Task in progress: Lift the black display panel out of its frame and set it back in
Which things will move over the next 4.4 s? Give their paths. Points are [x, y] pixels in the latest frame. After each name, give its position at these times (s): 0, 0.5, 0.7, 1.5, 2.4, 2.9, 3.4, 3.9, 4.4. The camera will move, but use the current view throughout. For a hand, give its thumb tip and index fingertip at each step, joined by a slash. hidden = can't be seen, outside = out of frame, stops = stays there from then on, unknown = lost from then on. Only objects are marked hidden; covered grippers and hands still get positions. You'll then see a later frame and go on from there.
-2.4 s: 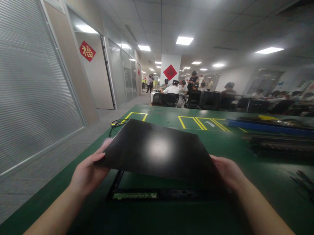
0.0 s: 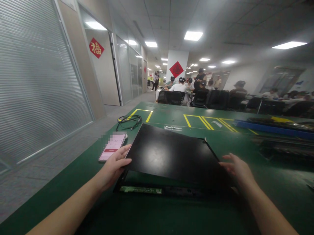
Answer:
left hand: [135, 159]/[137, 144] [133, 163]/[135, 149] [135, 157]/[135, 150] [138, 158]/[135, 151] [139, 158]/[135, 152] [136, 157]/[138, 148] [137, 157]/[138, 148] [136, 154]/[138, 148] [135, 160]/[136, 154]
right hand: [228, 154]/[223, 158] [222, 158]/[220, 161] [221, 160]/[219, 162] stops

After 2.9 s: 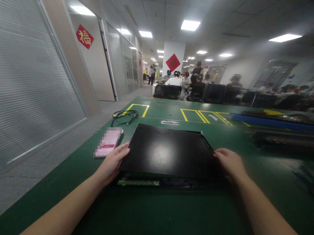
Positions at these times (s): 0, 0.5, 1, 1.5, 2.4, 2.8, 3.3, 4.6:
left hand: [132, 151]/[134, 143] [133, 152]/[134, 143] [132, 149]/[134, 143] [131, 155]/[132, 149] [133, 157]/[132, 152] [132, 156]/[132, 151] [132, 157]/[133, 151] [129, 177]/[141, 161]

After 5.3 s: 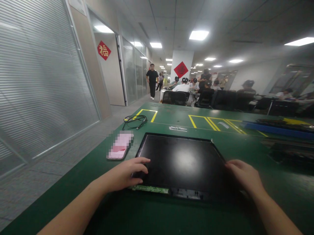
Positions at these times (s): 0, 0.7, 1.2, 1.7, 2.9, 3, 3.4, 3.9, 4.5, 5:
black display panel: [179, 161] [178, 161] [179, 161] [178, 161] [177, 159] [177, 159] [177, 156] [179, 156] [178, 154] [179, 151]
left hand: [138, 182]/[147, 177] [136, 164]/[143, 157] [134, 164]/[143, 153] [135, 162]/[142, 148] [144, 160]/[142, 149] [144, 160]/[143, 149] [145, 157]/[143, 145] [144, 157]/[143, 143] [144, 158]/[145, 141] [144, 159]/[145, 138]

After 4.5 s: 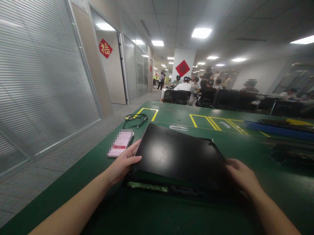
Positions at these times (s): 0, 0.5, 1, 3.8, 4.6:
black display panel: [179, 153] [179, 150] [181, 146] [258, 155] hidden
left hand: [144, 157]/[145, 139] [144, 157]/[145, 136] [139, 151]/[142, 134] [145, 168]/[148, 159] [145, 168]/[150, 160]
right hand: [227, 164]/[226, 162] [226, 160]/[223, 161] [234, 154]/[227, 151] [262, 170]/[271, 170] unknown

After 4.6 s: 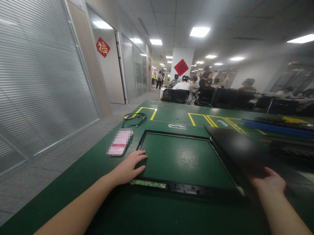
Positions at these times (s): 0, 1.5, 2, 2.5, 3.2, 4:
black display panel: hidden [220, 142] [197, 148] [176, 148] [176, 151] [179, 155]
left hand: [144, 166]/[148, 158] [142, 149]/[143, 142] [138, 149]/[143, 142] [129, 146]/[134, 134] [137, 154]/[139, 142] [141, 158]/[142, 147]

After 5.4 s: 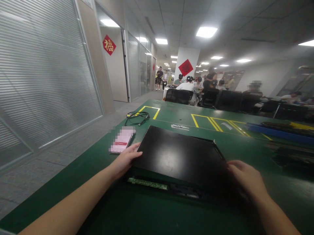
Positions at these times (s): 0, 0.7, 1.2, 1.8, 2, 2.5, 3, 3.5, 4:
left hand: [145, 154]/[146, 143] [146, 155]/[147, 142] [144, 155]/[146, 147] [143, 157]/[143, 150] [143, 158]/[143, 151] [139, 153]/[144, 151] stops

